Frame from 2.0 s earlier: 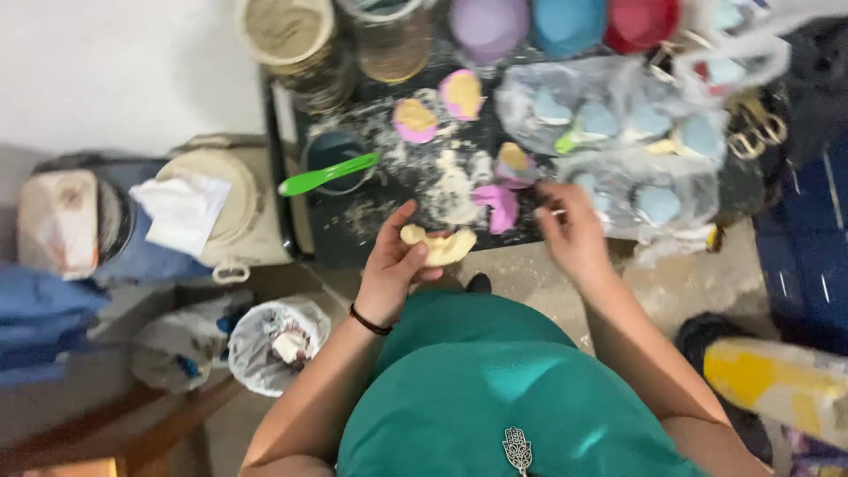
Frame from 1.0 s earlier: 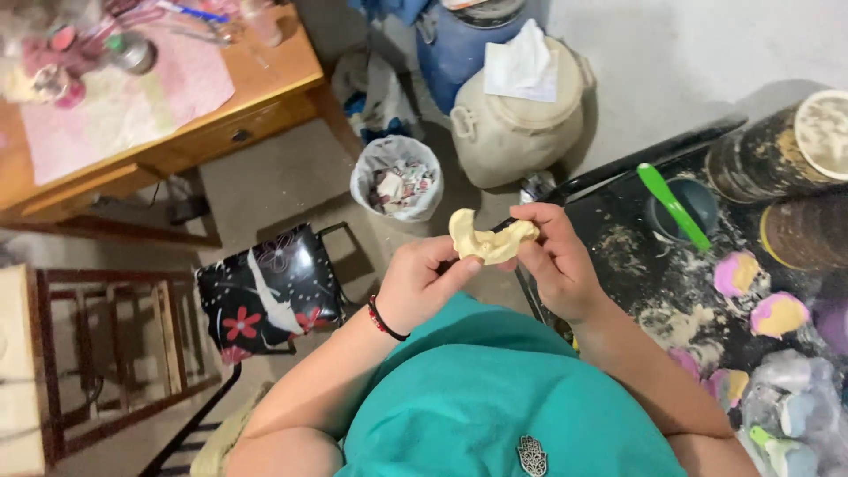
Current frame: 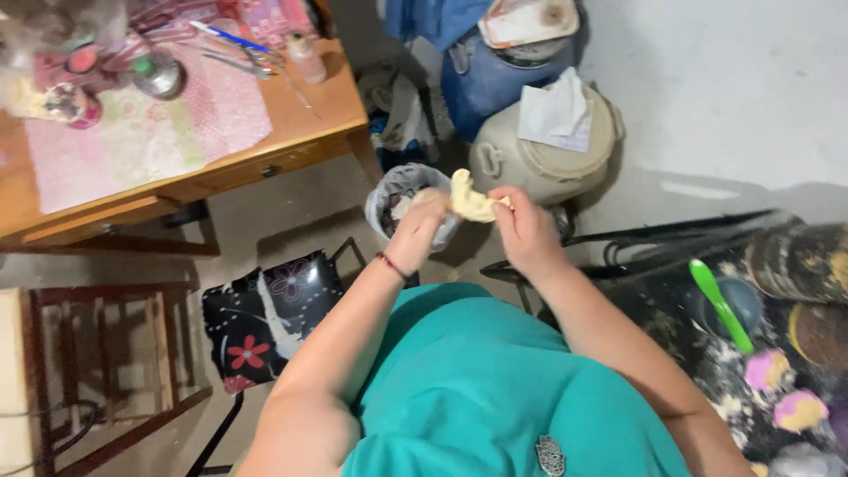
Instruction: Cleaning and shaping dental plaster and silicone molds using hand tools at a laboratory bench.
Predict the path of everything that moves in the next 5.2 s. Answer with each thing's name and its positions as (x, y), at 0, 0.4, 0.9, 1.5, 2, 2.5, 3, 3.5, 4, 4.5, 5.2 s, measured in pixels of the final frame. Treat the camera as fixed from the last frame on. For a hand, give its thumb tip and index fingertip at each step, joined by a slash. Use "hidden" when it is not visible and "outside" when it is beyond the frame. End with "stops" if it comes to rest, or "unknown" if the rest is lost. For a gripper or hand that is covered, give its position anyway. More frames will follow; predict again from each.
horseshoe-shaped yellow plaster cast: (473, 203) (415, 194) (87, 171) hidden hidden hidden hidden hidden hidden hidden hidden
rounded yellow plaster cast: (775, 370) (775, 370) (775, 370) (775, 370) (771, 377) outside outside outside outside outside outside
pink upper-jaw impression mold: (761, 371) (761, 371) (761, 371) (761, 371) (754, 371) outside outside outside outside outside outside
left hand: (446, 212)/(452, 218) (386, 178)/(389, 169) (67, 193)/(70, 196) (377, 110)/(381, 81) (664, 386)/(701, 384) outside/(770, 432) outside outside outside outside outside
right hand: (499, 208)/(494, 198) (434, 190)/(439, 156) (452, 201)/(453, 170) (617, 302)/(621, 286) (725, 370)/(781, 379) outside outside outside outside outside outside

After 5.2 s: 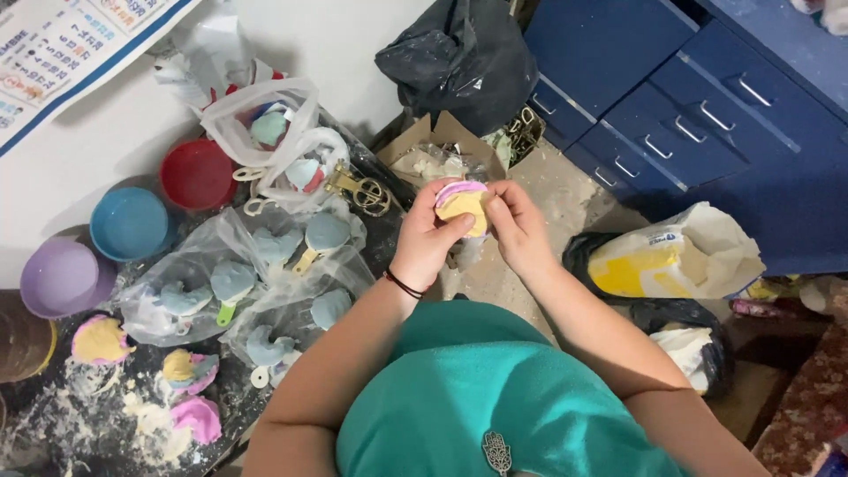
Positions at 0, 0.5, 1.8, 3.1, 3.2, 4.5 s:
rounded yellow plaster cast: (464, 212) (462, 207) (433, 225) (478, 193) (476, 192) outside
pink upper-jaw impression mold: (460, 193) (465, 190) (472, 212) (533, 230) (537, 226) outside
left hand: (470, 217)/(452, 178) (463, 212)/(441, 177) (441, 236)/(447, 196) (489, 212)/(471, 166) (490, 222)/(465, 162) outside
right hand: (493, 196)/(478, 195) (501, 183)/(496, 168) (489, 187)/(481, 198) (512, 191)/(510, 177) (512, 187)/(515, 175) outside

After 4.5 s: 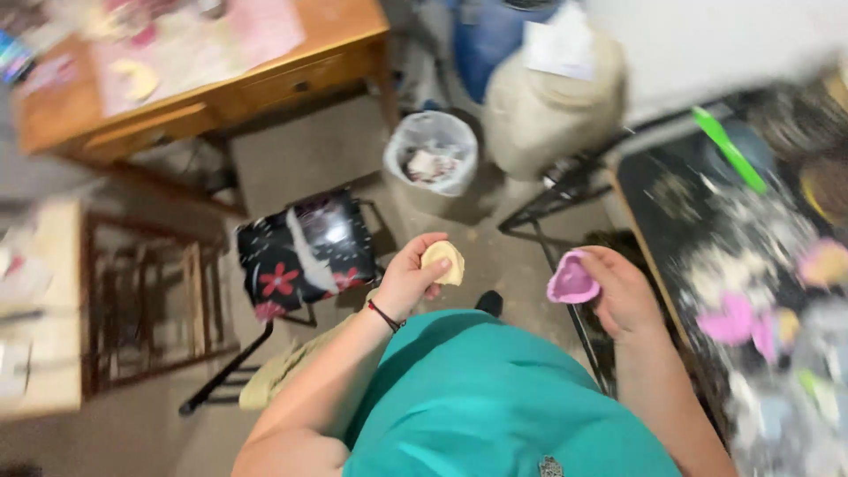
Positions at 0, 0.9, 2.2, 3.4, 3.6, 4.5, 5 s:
rounded yellow plaster cast: (444, 262) (204, 69) (190, 56) (190, 56) (190, 56) hidden hidden
pink upper-jaw impression mold: (572, 278) (427, 91) (339, 113) (317, 143) (321, 108) outside outside
wooden desk drawer: (299, 86) (299, 86) (322, 148) (319, 127) (306, 95) hidden hidden
slim metal wax knife: hidden hidden hidden (401, 3) (506, 2) outside outside
left hand: (448, 262)/(445, 238) (231, 83)/(186, 65) (329, 159)/(329, 159) (313, 137)/(312, 138) (324, 103)/(319, 107) outside outside
right hand: (585, 256)/(580, 250) (440, 75)/(438, 70) (344, 102)/(346, 97) (398, 10)/(385, 6) (499, 3)/(490, 14) outside outside

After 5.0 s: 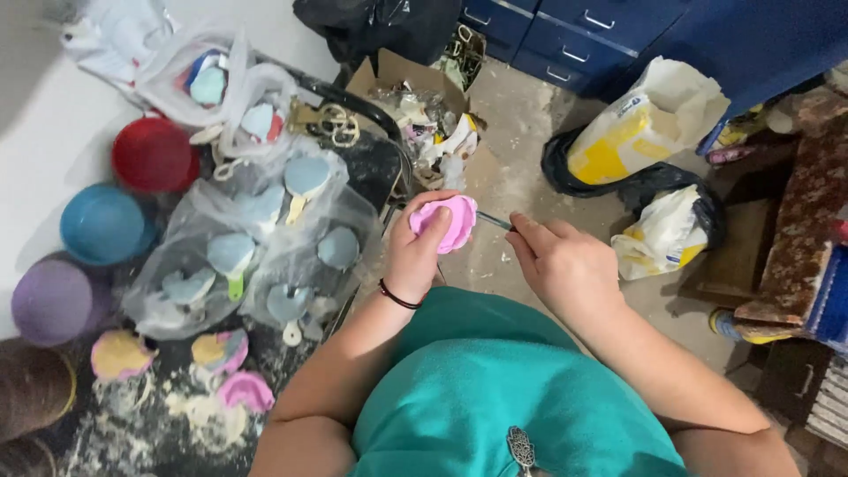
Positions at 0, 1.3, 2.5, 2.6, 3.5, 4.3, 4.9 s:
pink upper-jaw impression mold: (445, 223) (501, 117) (492, 67) (492, 55) (420, 75) (445, 45) (452, 14)
metal impression tray: hidden hidden hidden hidden (412, 36) (436, 1) outside
slim metal wax knife: (510, 227) hidden hidden hidden hidden outside (468, 17)
left hand: (445, 206)/(448, 191) (487, 73)/(502, 67) (461, 22)/(454, 11) (453, 17)/(447, 9) (400, 34)/(406, 14) outside outside
right hand: (515, 237)/(518, 221) (521, 90)/(524, 86) (495, 50)/(523, 32) (499, 41)/(526, 23) (452, 62)/(459, 47) outside (472, 17)/(482, 23)

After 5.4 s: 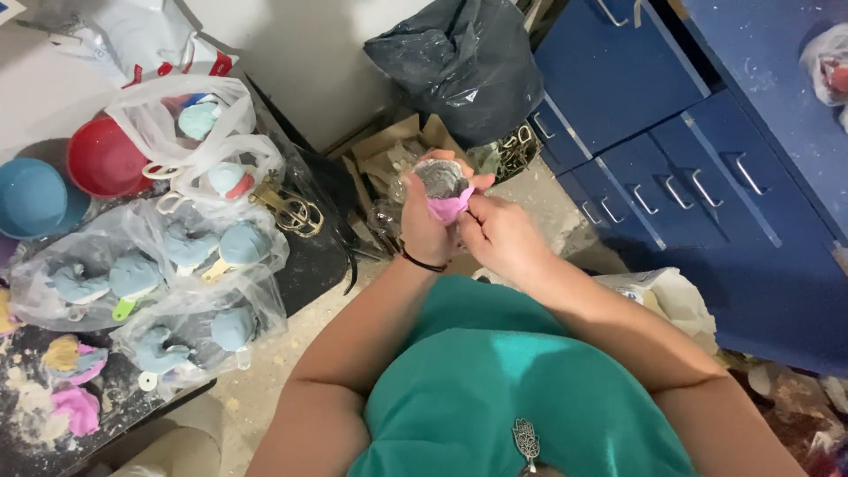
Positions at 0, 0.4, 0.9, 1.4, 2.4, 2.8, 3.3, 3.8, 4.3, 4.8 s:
pink upper-jaw impression mold: (449, 205) (457, 210) (412, 192) (427, 202) (422, 179) (422, 205) stops
metal impression tray: (441, 180) (442, 179) (407, 165) (428, 181) (420, 168) (425, 153) (416, 132) (427, 106) (443, 102) (451, 101)
slim metal wax knife: (465, 202) (467, 195) (468, 187) (455, 205) (467, 184) (452, 162) (449, 158) (457, 139) (464, 140) (471, 140)
left hand: (401, 172)/(451, 156) (409, 164)/(433, 145) (370, 161)/(413, 136) (392, 169)/(432, 159) (407, 166)/(425, 144) (414, 141)/(443, 131) (391, 113)/(429, 104) (395, 92)/(434, 80) (413, 80)/(453, 68) (411, 76)/(460, 63)
right hand: (457, 215)/(474, 226) (455, 216)/(477, 221) (464, 204)/(472, 188) (459, 214)/(469, 219) (470, 196)/(470, 185) (454, 168)/(447, 160) (456, 168)/(448, 163) (468, 148)/(466, 149) (477, 133)/(475, 135) (481, 142)/(475, 142)

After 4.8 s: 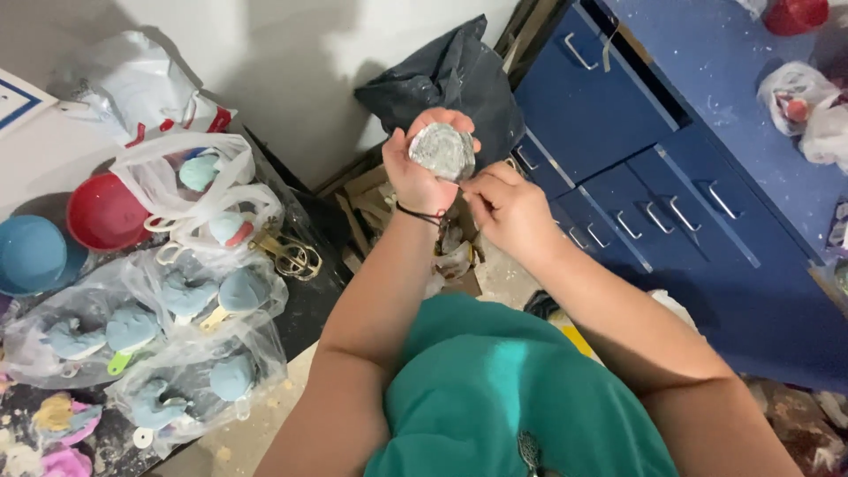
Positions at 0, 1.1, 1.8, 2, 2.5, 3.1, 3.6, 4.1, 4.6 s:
metal impression tray: (441, 151) (459, 160) (463, 155) (461, 154) (450, 167) (427, 189) (428, 228) (544, 197) hidden
slim metal wax knife: (462, 188) (470, 188) (490, 159) (486, 163) (482, 201) (537, 194) hidden hidden hidden
blue cabinet drawer: (722, 200) (722, 200) (722, 200) (722, 200) (722, 200) (722, 200) (732, 197) (708, 234) (708, 241)
left hand: (403, 130)/(448, 118) (435, 138)/(482, 126) (448, 139)/(479, 119) (448, 137)/(481, 118) (451, 138)/(451, 140) (434, 202)/(426, 173) (427, 215)/(418, 198) (553, 209)/(544, 187) (649, 220)/(652, 217)
right hand: (472, 190)/(467, 190) (483, 188)/(475, 189) (497, 174)/(492, 175) (497, 181)/(492, 181) (487, 209)/(483, 203) (540, 208)/(542, 208) (677, 227)/(671, 221) (654, 258)/(651, 259) (631, 277)/(628, 276)

